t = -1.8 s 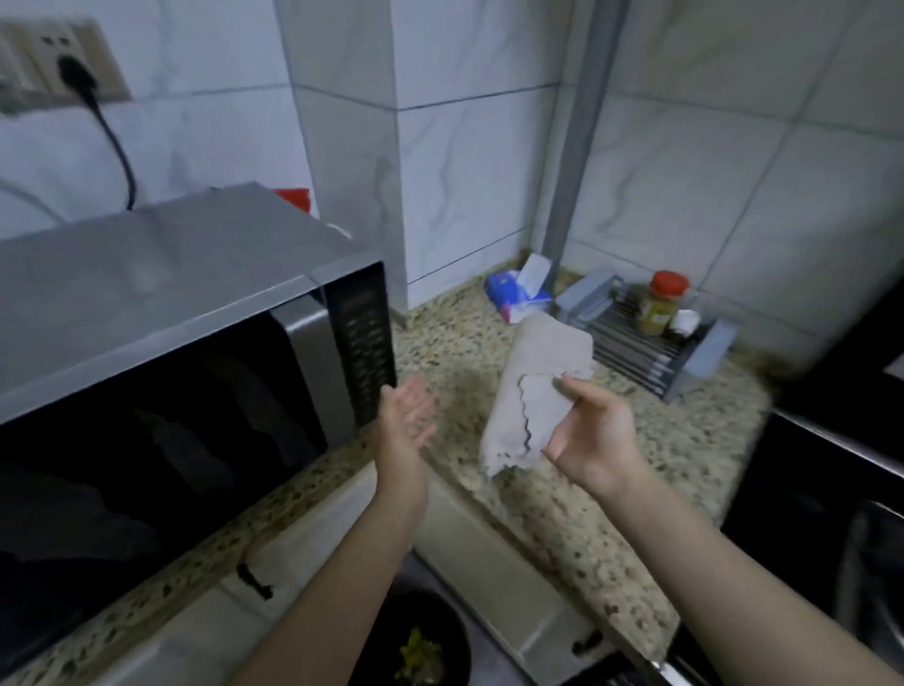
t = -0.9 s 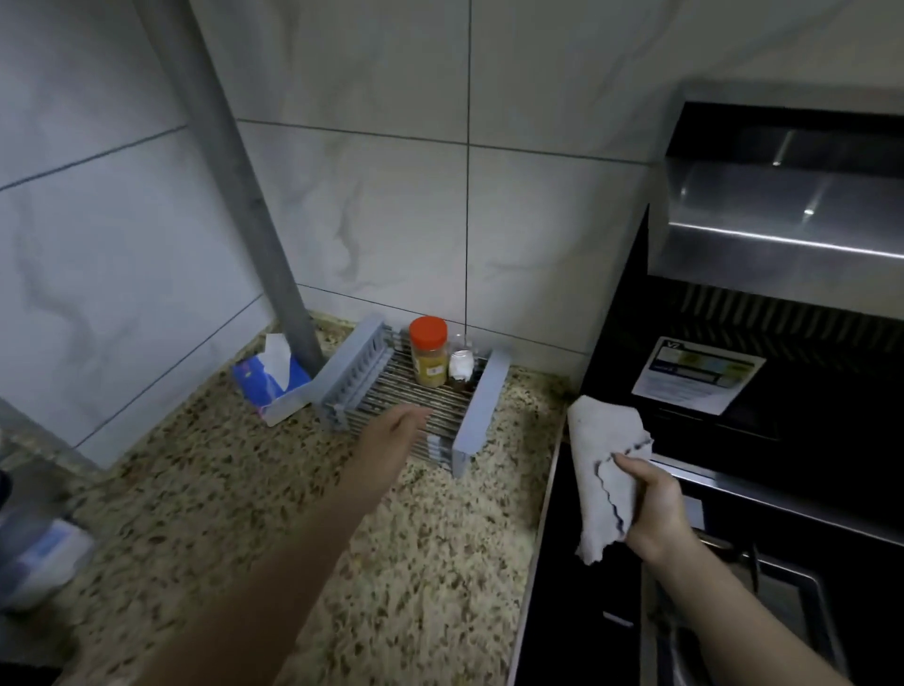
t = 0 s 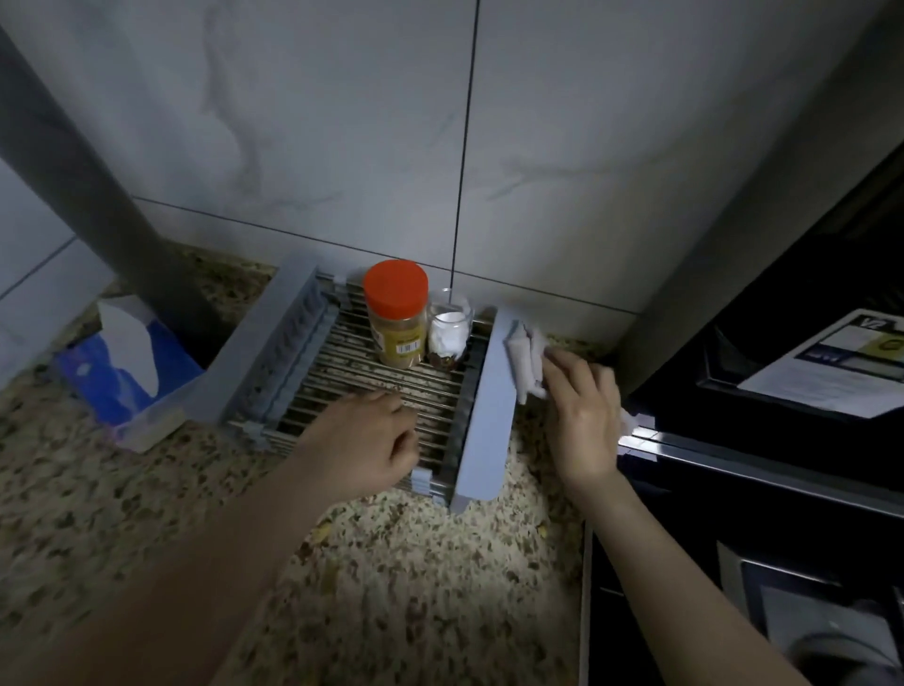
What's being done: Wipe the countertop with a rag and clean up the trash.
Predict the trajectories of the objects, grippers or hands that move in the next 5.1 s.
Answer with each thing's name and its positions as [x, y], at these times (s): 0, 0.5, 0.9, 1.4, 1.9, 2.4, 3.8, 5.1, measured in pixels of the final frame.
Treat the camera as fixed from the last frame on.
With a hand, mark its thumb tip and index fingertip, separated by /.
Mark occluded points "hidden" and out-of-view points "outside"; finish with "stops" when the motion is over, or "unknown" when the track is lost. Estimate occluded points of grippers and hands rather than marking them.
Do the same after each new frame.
light grey rag: [534, 368] [535, 389] [553, 453] [511, 564] outside [387, 673] [124, 560] outside
left hand: [413, 432]/[406, 432] [414, 433]/[402, 437] [415, 430]/[398, 439] [404, 427]/[394, 434] [363, 464]/[343, 411] outside outside outside
right hand: [560, 390]/[548, 360] [552, 394]/[522, 369] [545, 460]/[508, 434] [527, 584]/[483, 557] outside/[416, 685] [416, 670]/[378, 677] [170, 555]/[100, 591] outside

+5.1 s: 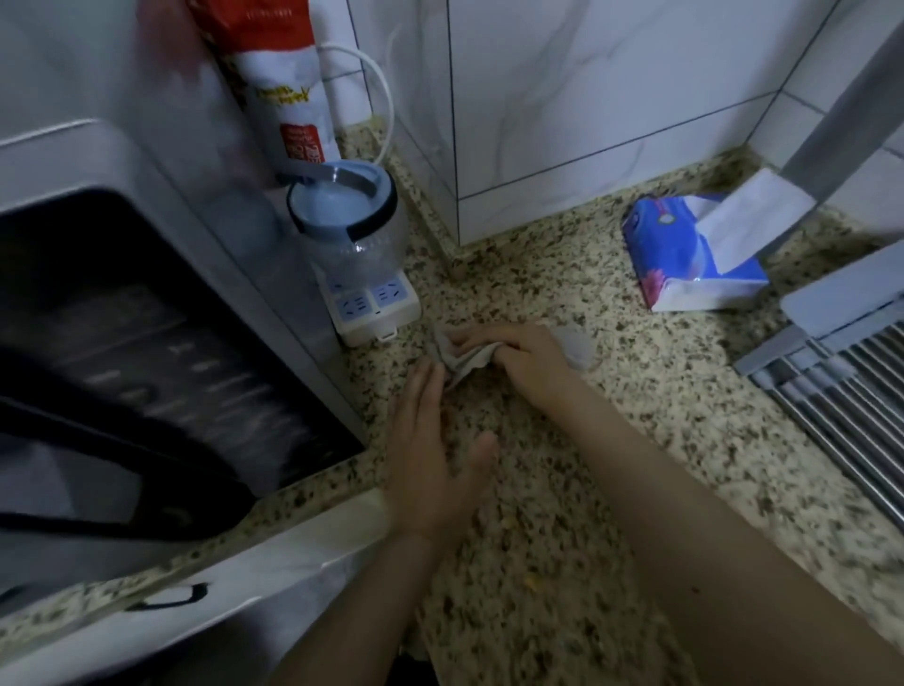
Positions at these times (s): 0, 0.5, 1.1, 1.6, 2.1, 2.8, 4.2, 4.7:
light grey rag: [501, 351] [597, 567] [497, 398] [496, 573] [613, 651] [725, 368] outside [845, 520]
left hand: [489, 419]/[442, 359] [415, 537]/[413, 493] [347, 540]/[348, 505] [346, 557]/[357, 520] [471, 529]/[474, 488] [555, 496]/[552, 440] [577, 533]/[583, 465] [579, 534]/[583, 465]
right hand: [492, 353]/[453, 345] [593, 552]/[564, 573] [512, 411]/[483, 389] [507, 546]/[472, 582] [613, 573]/[623, 632] [765, 389]/[739, 361] outside [874, 560]/[866, 510]

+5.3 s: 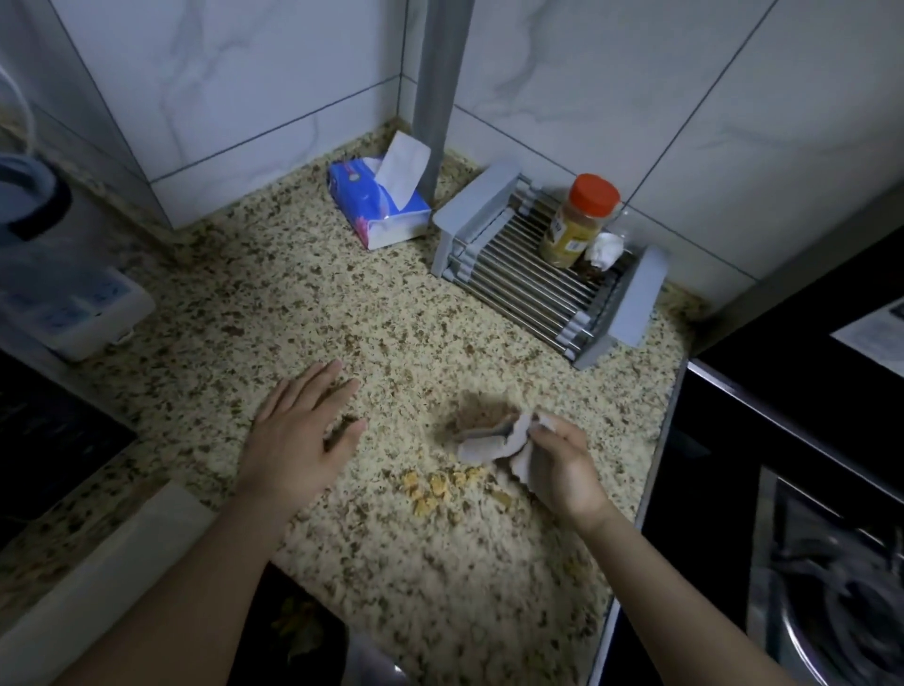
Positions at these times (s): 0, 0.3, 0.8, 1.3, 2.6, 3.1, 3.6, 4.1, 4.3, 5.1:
light grey rag: [508, 444] [579, 448] [560, 488] [483, 452] [544, 574] [508, 453] [553, 498] [424, 500] [291, 579] outside
yellow food crumbs: [444, 488] [444, 488] [444, 488] [425, 485] [433, 481] stops
left hand: [360, 417]/[353, 372] [361, 419]/[353, 374] [360, 415]/[352, 378] [360, 420]/[348, 380] [358, 416]/[348, 379] [359, 418]/[351, 379] [340, 408]/[345, 379] [161, 537]/[178, 488] outside outside
right hand: [522, 424]/[504, 428] [592, 442]/[569, 440] [571, 502]/[552, 477] [486, 468]/[491, 437] [547, 612]/[550, 567] [506, 479]/[519, 451] [568, 507]/[554, 479] [443, 507]/[403, 472] [318, 578]/[262, 563] [235, 679]/outside

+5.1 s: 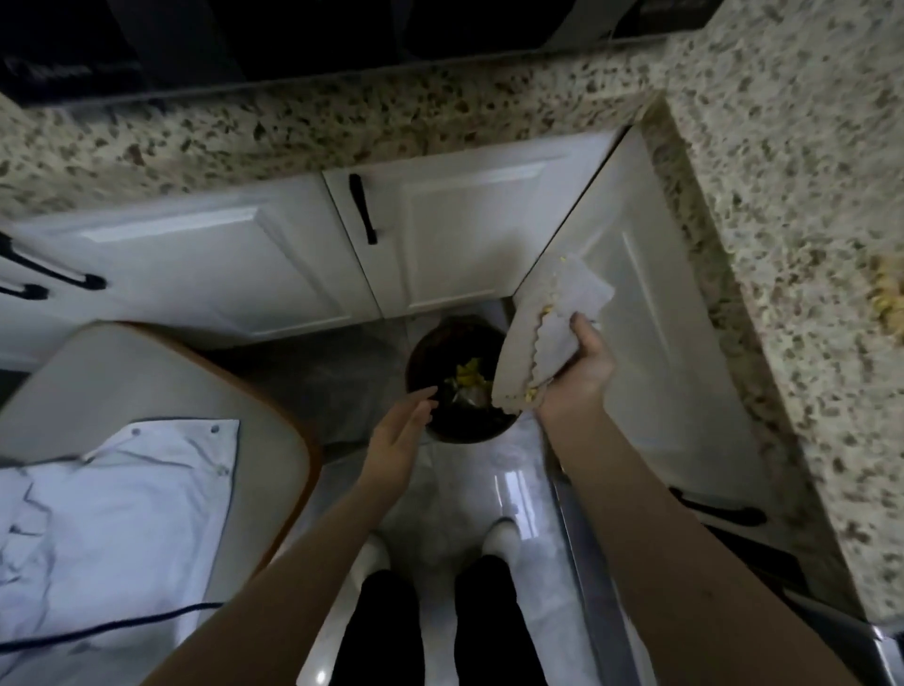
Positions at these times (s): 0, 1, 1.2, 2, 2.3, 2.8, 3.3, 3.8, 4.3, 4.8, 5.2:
light grey rag: [547, 328] [516, 370] [519, 374] [511, 380] [513, 380] [521, 388] [518, 394] [514, 374] [627, 363] outside outside
round dark brown trash bin: [460, 379] [460, 379] [460, 379] [460, 379] [460, 379] [460, 379] [465, 379] [451, 350] [532, 339] [562, 336] [550, 361]
left hand: [425, 406]/[436, 394] [490, 405]/[494, 366] [461, 433]/[458, 404] [476, 409]/[468, 402] [478, 400]/[477, 399] [433, 413]/[396, 413] [427, 417]/[425, 412] [396, 400]/[388, 400] [443, 384]/[431, 385] [457, 359]/[450, 368] [449, 370]/[444, 378]
right hand: [569, 319]/[551, 294] [507, 372]/[500, 376] [516, 376]/[517, 372] [512, 381]/[511, 376] [511, 382]/[510, 377] [519, 389]/[520, 384] [518, 394]/[520, 387] [528, 360]/[513, 357] [657, 327]/[609, 311] outside outside

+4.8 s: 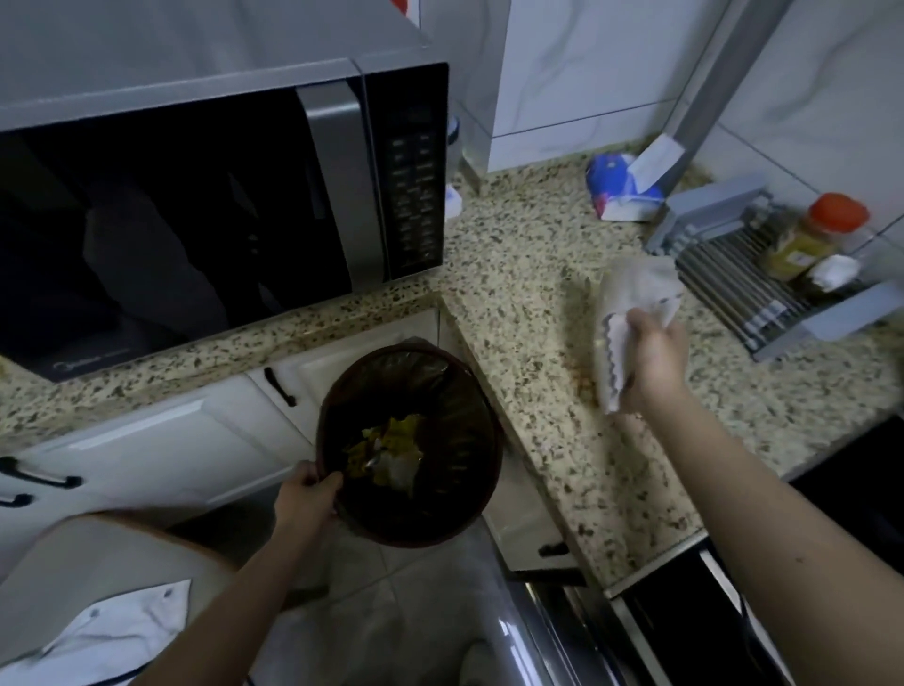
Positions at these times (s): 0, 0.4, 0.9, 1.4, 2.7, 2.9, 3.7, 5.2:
light grey rag: [633, 318] [613, 330] [572, 361] [403, 472] [414, 494] [435, 478] [439, 499] [442, 498]
round dark brown trash bin: [408, 444] [415, 464] [421, 469] [418, 472] [405, 474] [408, 476] [390, 498] [407, 499]
yellow food crumbs: [585, 379] [585, 379] [554, 388] hidden hidden hidden hidden hidden
left hand: [336, 476]/[328, 482] [341, 486]/[336, 492] [344, 496]/[343, 495] [344, 502]/[341, 499] [326, 512]/[319, 503] [333, 517]/[325, 513] [369, 544]/[365, 546] [402, 497]/[407, 492]
right hand: [634, 313]/[633, 310] [621, 345]/[610, 335] [583, 374]/[570, 357] [411, 475]/[419, 474] [425, 469]/[428, 481] [446, 457]/[438, 463] [455, 491]/[444, 484] [439, 498]/[434, 495]

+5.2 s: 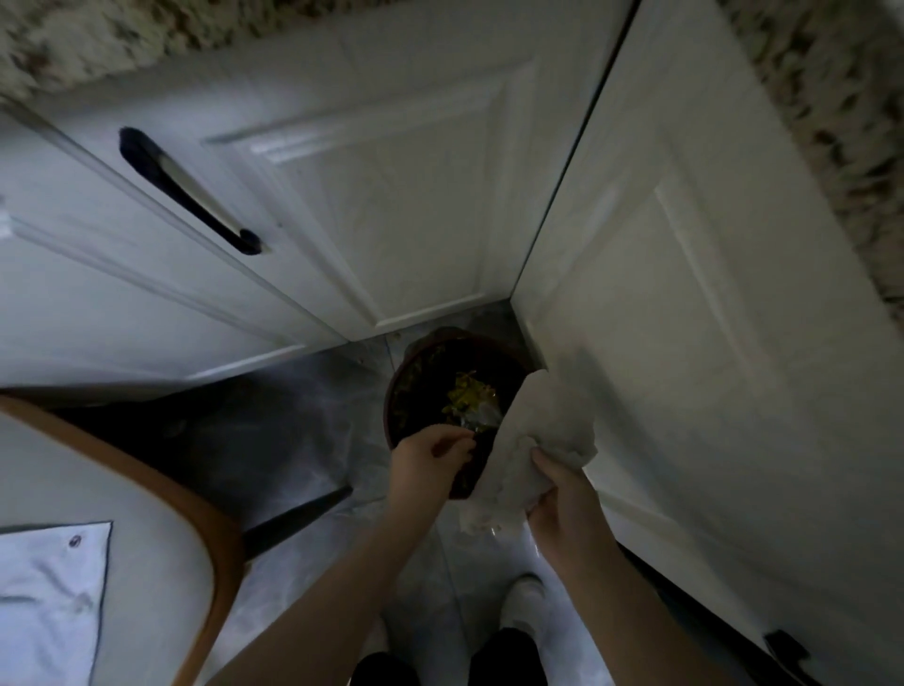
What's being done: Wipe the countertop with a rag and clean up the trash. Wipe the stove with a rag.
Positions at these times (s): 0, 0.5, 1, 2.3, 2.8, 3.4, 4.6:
left hand: [460, 439]/[470, 432] [450, 401]/[455, 388] unknown

